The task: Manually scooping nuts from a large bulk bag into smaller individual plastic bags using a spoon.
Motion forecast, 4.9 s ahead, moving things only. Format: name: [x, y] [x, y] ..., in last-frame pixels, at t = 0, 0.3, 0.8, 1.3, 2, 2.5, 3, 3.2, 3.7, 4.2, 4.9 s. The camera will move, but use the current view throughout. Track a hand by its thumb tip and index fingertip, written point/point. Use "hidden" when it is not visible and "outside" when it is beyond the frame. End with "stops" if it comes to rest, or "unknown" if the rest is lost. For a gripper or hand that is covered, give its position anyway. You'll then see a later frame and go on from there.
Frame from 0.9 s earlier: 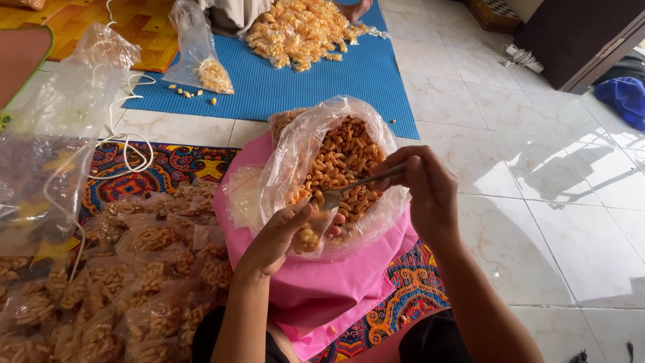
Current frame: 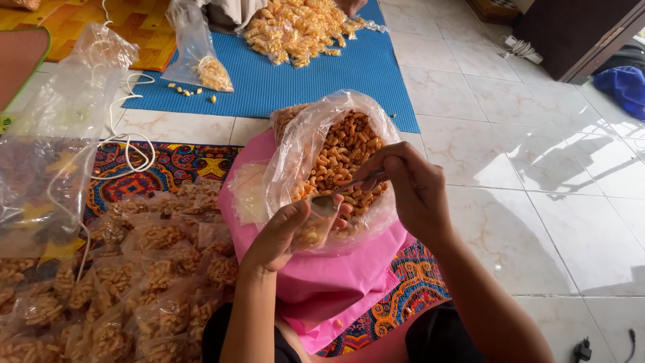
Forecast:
metal spoon: [350, 188] [374, 162] [349, 205] [353, 197] [367, 198] [363, 199] [389, 175] [382, 168] [389, 159] [376, 179] [381, 161]
small clear plastic bag of nuts: [313, 226] [291, 212] [269, 204] [276, 207] [309, 210] [319, 209] [319, 217] [322, 214] [309, 209] [303, 206] [314, 209]
left hand: [308, 193]/[337, 207] [278, 185]/[312, 187] [245, 178]/[283, 175] [260, 184]/[288, 179] [299, 194]/[319, 188] [310, 197]/[324, 191] [307, 195]/[322, 205] [309, 196]/[324, 208] [296, 186]/[317, 194] [285, 185]/[303, 195] [302, 185]/[318, 193]
right hand: [388, 156]/[372, 168] [462, 150]/[429, 148] [381, 203]/[365, 210] [387, 200]/[371, 204] [382, 213]/[374, 208] [398, 207]/[386, 210] [458, 162]/[434, 161] [446, 145]/[419, 146] [441, 136]/[417, 139] [404, 169]/[387, 174] [451, 144]/[428, 147]

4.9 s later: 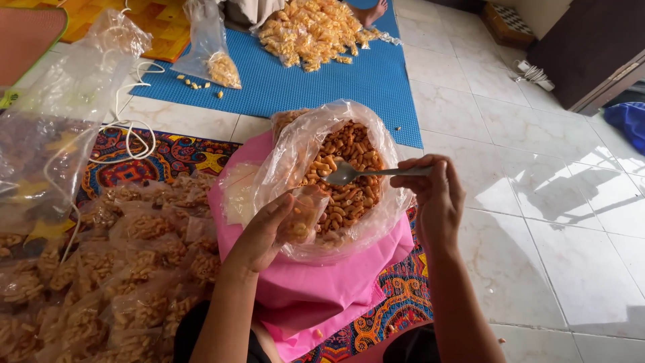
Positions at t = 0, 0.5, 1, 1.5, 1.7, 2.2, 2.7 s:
metal spoon: [375, 172] [343, 182] [357, 179] [359, 187] [356, 196] [350, 191] [378, 193]
small clear plastic bag of nuts: [302, 215] [313, 221] [312, 217] [315, 226] [315, 225] [308, 224] [282, 212]
left hand: [293, 190]/[309, 199] [296, 200]/[308, 208] [324, 236]/[320, 220] [324, 236]/[317, 223] [331, 232]/[317, 225] [316, 231]/[306, 229] [267, 184]/[277, 221]
right hand: [446, 162]/[423, 163] [379, 165]/[359, 171] [414, 157]/[390, 166] [407, 155]/[385, 166] [395, 167]/[372, 176] [406, 174]/[378, 182] [449, 168]/[419, 179]

